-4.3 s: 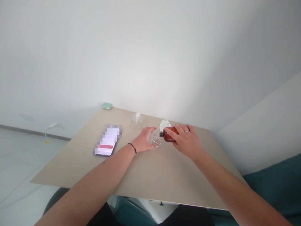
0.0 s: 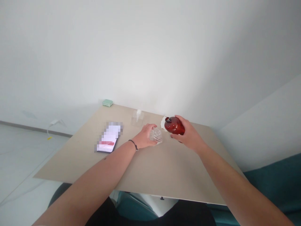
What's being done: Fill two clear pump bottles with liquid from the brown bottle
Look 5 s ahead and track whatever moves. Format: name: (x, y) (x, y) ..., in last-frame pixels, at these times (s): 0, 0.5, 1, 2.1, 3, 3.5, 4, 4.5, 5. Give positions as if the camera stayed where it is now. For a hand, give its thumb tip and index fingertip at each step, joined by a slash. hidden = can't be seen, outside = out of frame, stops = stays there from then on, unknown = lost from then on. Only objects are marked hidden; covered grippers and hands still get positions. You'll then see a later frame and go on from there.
brown bottle: (175, 127) (176, 125) (176, 124) (164, 114) (160, 117) stops
right hand: (172, 133)/(174, 116) (170, 133)/(175, 114) (170, 131)/(175, 113) (160, 115)/(170, 107) (155, 119)/(165, 111) (155, 120)/(165, 112) (177, 123)/(178, 120) (176, 131)/(175, 129) (185, 131)/(183, 129)

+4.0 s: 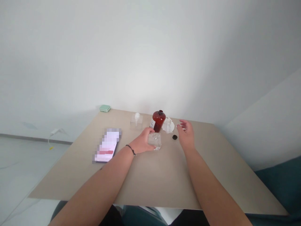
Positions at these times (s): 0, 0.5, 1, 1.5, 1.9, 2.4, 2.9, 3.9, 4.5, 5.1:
twisted white tissue: (186, 131) (186, 131) (184, 130) (181, 129) (185, 129) (155, 132) (151, 138) (156, 138) stops
right hand: (177, 125)/(179, 121) (177, 132)/(177, 131) (186, 132)/(185, 129) (183, 133)/(181, 129) (187, 132)/(185, 129) (159, 134)/(154, 133) (150, 139)/(150, 139) (157, 139)/(154, 137) (158, 138)/(156, 135) (158, 138)/(157, 135)

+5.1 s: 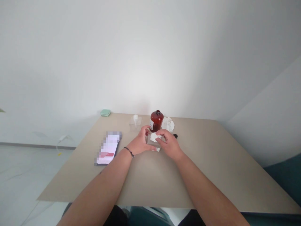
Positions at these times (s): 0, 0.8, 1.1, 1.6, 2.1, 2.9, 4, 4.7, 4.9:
twisted white tissue: (154, 137) (156, 136) (157, 137) (156, 137) (157, 136) (188, 129) (190, 132) stops
right hand: (157, 138)/(156, 135) (159, 138)/(158, 135) (158, 138)/(157, 136) (158, 139)/(157, 136) (157, 137)/(154, 137) (190, 129)/(186, 127) (168, 132)/(167, 130) (173, 130)/(171, 127) (168, 133)/(165, 130)

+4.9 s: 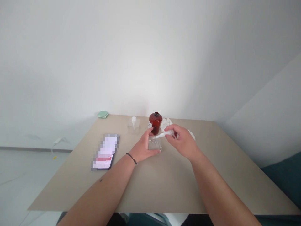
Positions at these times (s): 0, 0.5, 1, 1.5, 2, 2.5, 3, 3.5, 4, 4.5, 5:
white pump head: (166, 133) (153, 138) (153, 138) (158, 139) stops
left hand: (159, 152)/(153, 128) (159, 151)/(154, 127) (159, 150)/(157, 129) (156, 149)/(160, 134) stops
right hand: (167, 135)/(164, 132) (156, 139)/(152, 138) (159, 139)/(154, 134) (154, 142)/(153, 134) stops

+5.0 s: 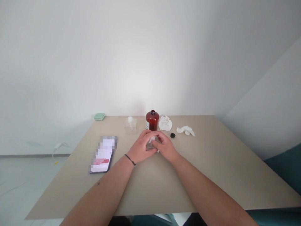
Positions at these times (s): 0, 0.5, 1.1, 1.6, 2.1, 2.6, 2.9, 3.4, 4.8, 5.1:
clear square bottle: (151, 145) (151, 145) (151, 145) (151, 145) (151, 145) (151, 145) (151, 145) (151, 145) (139, 127) (138, 128)
white pump head: (153, 138) (153, 138) (153, 138) (153, 138) (153, 138) (153, 138) (152, 138) (152, 138) (138, 121) (138, 122)
left hand: (154, 148)/(159, 134) (154, 148)/(159, 134) (154, 148)/(159, 134) (154, 148)/(159, 134) (154, 148)/(159, 133) (154, 148)/(159, 134) (154, 148)/(159, 134) (154, 148)/(158, 134) (145, 134)/(135, 120) (143, 132)/(135, 122)
right hand: (152, 140)/(150, 135) (152, 140)/(150, 134) (152, 140)/(151, 134) (152, 140)/(151, 134) (152, 140)/(151, 134) (152, 140)/(150, 135) (152, 140)/(151, 135) (151, 141)/(151, 135) (143, 127)/(142, 123) (140, 125)/(140, 122)

